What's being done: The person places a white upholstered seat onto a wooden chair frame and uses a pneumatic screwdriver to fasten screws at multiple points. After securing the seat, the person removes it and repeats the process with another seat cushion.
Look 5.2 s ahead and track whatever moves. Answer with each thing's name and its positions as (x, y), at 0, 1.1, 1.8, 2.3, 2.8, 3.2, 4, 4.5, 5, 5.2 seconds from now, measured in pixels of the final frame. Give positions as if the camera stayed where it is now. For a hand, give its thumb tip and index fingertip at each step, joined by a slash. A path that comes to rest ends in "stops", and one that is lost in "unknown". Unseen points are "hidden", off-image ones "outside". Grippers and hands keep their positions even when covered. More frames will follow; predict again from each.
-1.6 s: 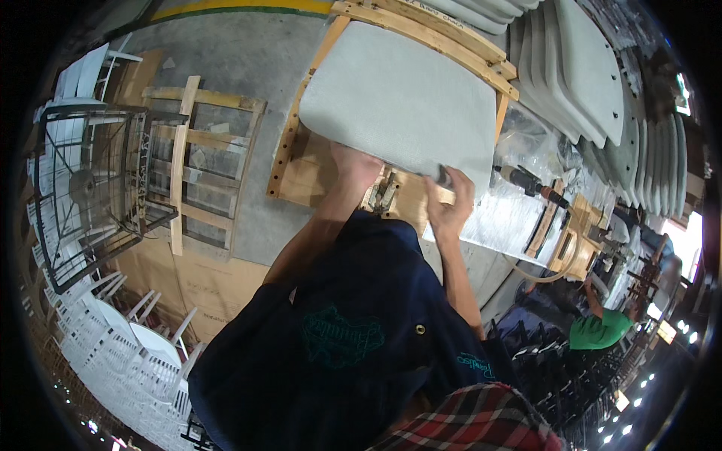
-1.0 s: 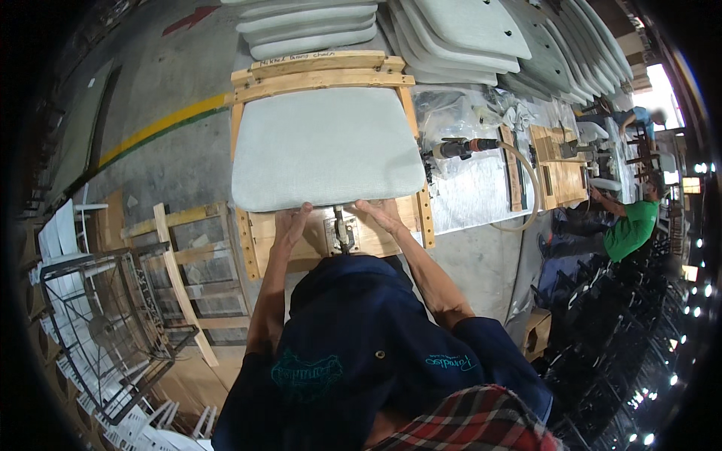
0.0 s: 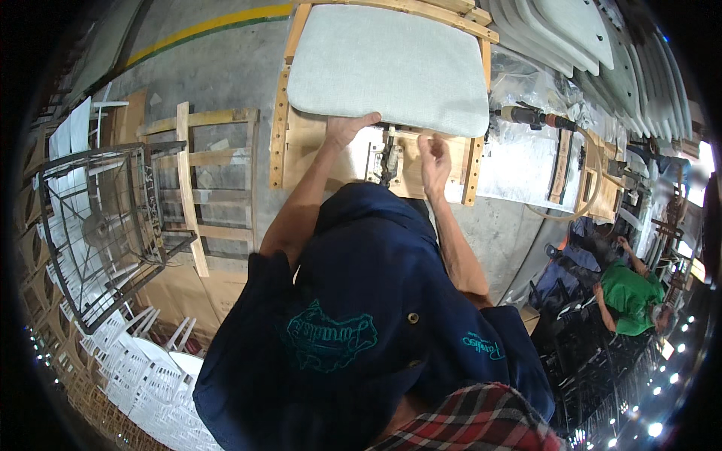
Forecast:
white upholstered seat cushion: (390, 65) (395, 70) (390, 74) (389, 69) (390, 73) (388, 74) (387, 76) (387, 79) (404, 98) (406, 98)
left hand: (381, 116)/(365, 101) (381, 116)/(361, 130) (380, 120)/(353, 132) (345, 99)/(343, 103) (355, 100)/(345, 105) (342, 90)/(327, 96) (369, 95)/(355, 58) (413, 110)/(393, 64) (407, 93)/(391, 57) (408, 93)/(391, 56)
right hand: (420, 139)/(432, 138) (359, 170)/(360, 164) (359, 192)/(360, 187) (481, 126)/(491, 136) (475, 103)/(492, 110) (444, 95)/(478, 93) (422, 99)/(440, 71) (428, 87)/(447, 64) (390, 182)/(405, 161) (355, 206)/(367, 184)

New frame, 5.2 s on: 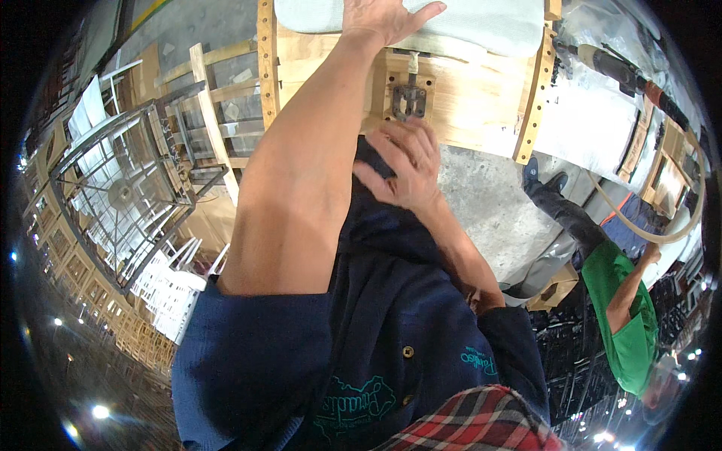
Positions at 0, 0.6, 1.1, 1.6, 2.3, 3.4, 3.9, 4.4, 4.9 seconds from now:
white upholstered seat cushion: (440, 14) (439, 8) outside stops
left hand: (438, 6)/outside (441, 5)/outside (438, 4)/outside (454, 12)/outside outside outside stops
right hand: (356, 165)/(371, 137) (400, 73)/(401, 52) (397, 39)/(432, 12) outside outside (550, 113)/(561, 112) (540, 107)/(545, 97) (533, 99)/(534, 98) (531, 97)/(535, 97)

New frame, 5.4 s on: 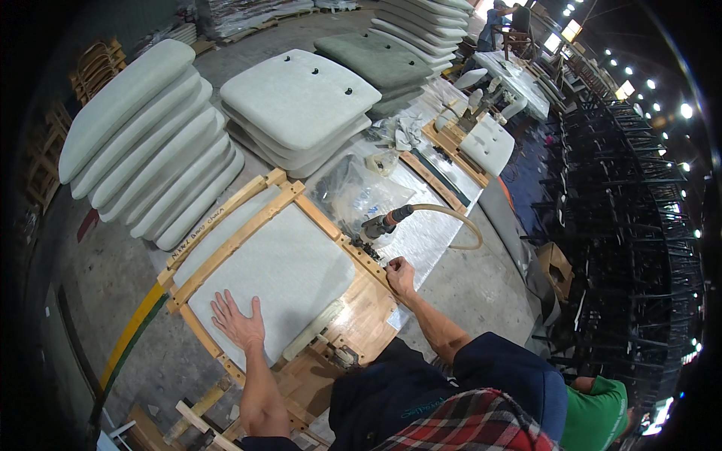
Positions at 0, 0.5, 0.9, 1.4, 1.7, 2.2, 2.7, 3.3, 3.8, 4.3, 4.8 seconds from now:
small black screw: hidden hidden hidden hidden hidden hidden hidden (287, 297) (277, 294) (260, 293) (260, 293)
small black screw: hidden hidden hidden hidden hidden hidden hidden (284, 300) (265, 286) stops
small black screw: hidden hidden hidden hidden hidden hidden hidden (283, 301) (269, 297) stops
right hand: (389, 266)/(390, 264) (390, 265)/(389, 263) (389, 266)/(389, 264) (389, 265)/(390, 263) (390, 265)/(390, 264) (391, 265)/(392, 264) (404, 255)/(403, 256) (289, 286)/(288, 283) (287, 284)/(284, 282) (325, 285)/(321, 279) (379, 236)/(386, 221)

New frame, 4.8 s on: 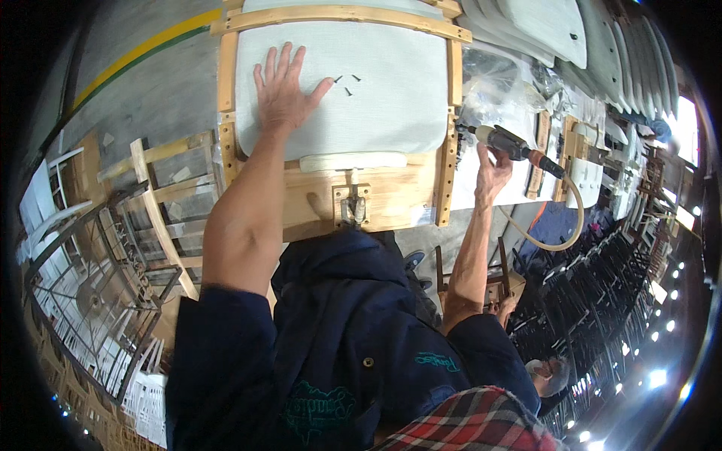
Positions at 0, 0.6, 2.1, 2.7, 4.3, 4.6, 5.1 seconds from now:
pneumatic screwdriver with hose: (507, 143) (512, 133) (487, 319) (475, 332) (458, 365) (473, 359) (585, 184)
small black screw: (337, 79) (337, 79) (367, 153) (384, 214) (396, 242) (390, 234) (421, 100)
left hand: (330, 82)/(300, 48) (332, 82)/(303, 48) (366, 143)/(370, 142) (378, 167)/(386, 170) (453, 198)/(467, 202) (446, 185)/(467, 199) (354, 60)/(340, 44)
right hand: (480, 144)/(494, 140) (492, 113)/(499, 105) (481, 250)/(483, 240) (472, 259)/(471, 247) (433, 267)/(474, 253) (468, 252)/(491, 238) (578, 104)/(556, 97)

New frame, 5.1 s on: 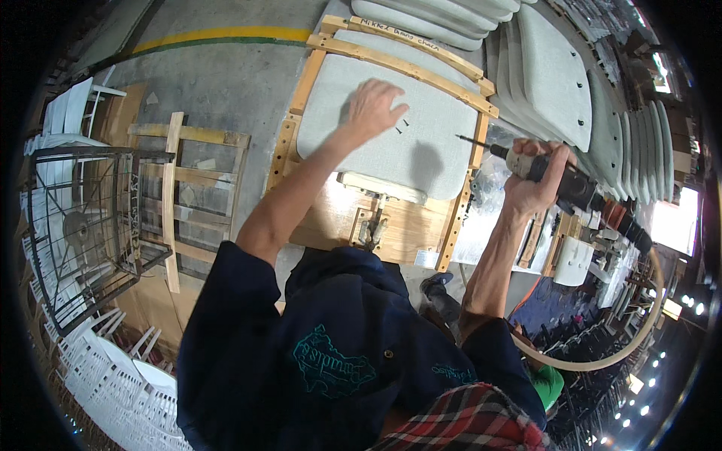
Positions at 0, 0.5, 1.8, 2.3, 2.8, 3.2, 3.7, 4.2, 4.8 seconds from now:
pneumatic screwdriver with hose: (561, 180) (536, 120) (536, 245) (528, 300) (531, 302) (537, 296) (544, 303) (540, 298) (547, 293)
small black screw: (460, 136) (448, 101) (479, 197) (488, 240) (492, 243) (494, 237) (499, 241) (497, 235) (495, 230)
black plastic clip: hidden hidden hidden hidden hidden hidden hidden (456, 131) (361, 86)
black plastic clip: hidden hidden hidden hidden hidden hidden hidden (455, 131) (374, 84)
black plastic clip: hidden hidden hidden hidden hidden hidden hidden (460, 132) (366, 90)
left hand: (407, 108)/(399, 92) (397, 89)/(397, 75) (406, 117)/(402, 110) (486, 208)/(489, 209) (474, 190)/(475, 191) (495, 190)/(493, 192) (508, 183)/(506, 192) (463, 123)/(448, 139) (359, 71)/(357, 74)
right hand: (563, 150)/(549, 148) (531, 95)/(518, 95) (544, 227)/(537, 221) (538, 292)/(533, 284) (541, 298)/(536, 287) (548, 289)/(542, 281) (553, 296)/(548, 288) (555, 292)/(549, 282) (561, 282)/(554, 273)

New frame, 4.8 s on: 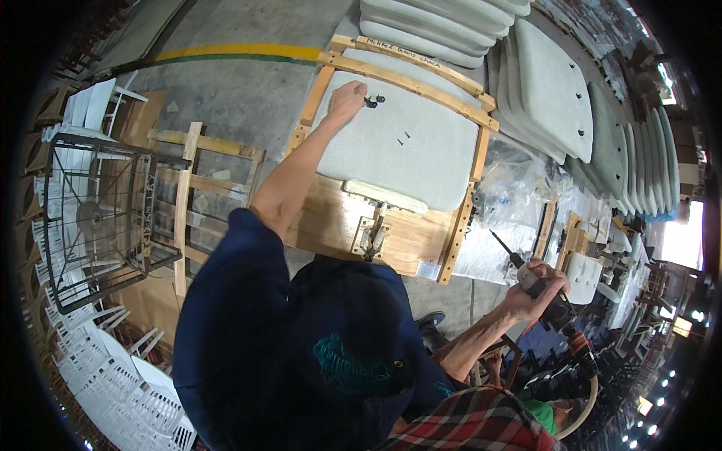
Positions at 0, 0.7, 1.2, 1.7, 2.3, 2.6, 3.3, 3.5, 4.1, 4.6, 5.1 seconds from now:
pneumatic screwdriver with hose: (547, 297) (547, 296) (550, 290) (550, 288) (548, 290) (548, 294) (546, 295) (546, 294) (541, 291) (536, 299) (533, 302)
black plastic clip: (368, 101) (362, 103) (356, 75) stops
black plastic clip: (380, 99) (380, 99) (380, 99) (380, 99) (378, 100) (398, 92) (411, 87) (415, 87) (414, 94) stops
left hand: (366, 88)/(364, 90) (360, 104)/(361, 98) (361, 79)/(354, 79) (361, 79)/(355, 78) (379, 102)/(369, 98) (402, 96)/(398, 93) (412, 95)/(411, 84) (414, 95)/(414, 84) (403, 132)/(403, 129) stops
right hand: (561, 284)/(554, 276) (560, 281)/(552, 276) (562, 277)/(555, 268) (559, 273)/(554, 264) (557, 275)/(552, 268) (556, 277)/(552, 270) (555, 278)/(550, 271) (554, 277)/(552, 270) (544, 271)/(545, 264) (542, 283)/(541, 275) (539, 284)/(537, 278)

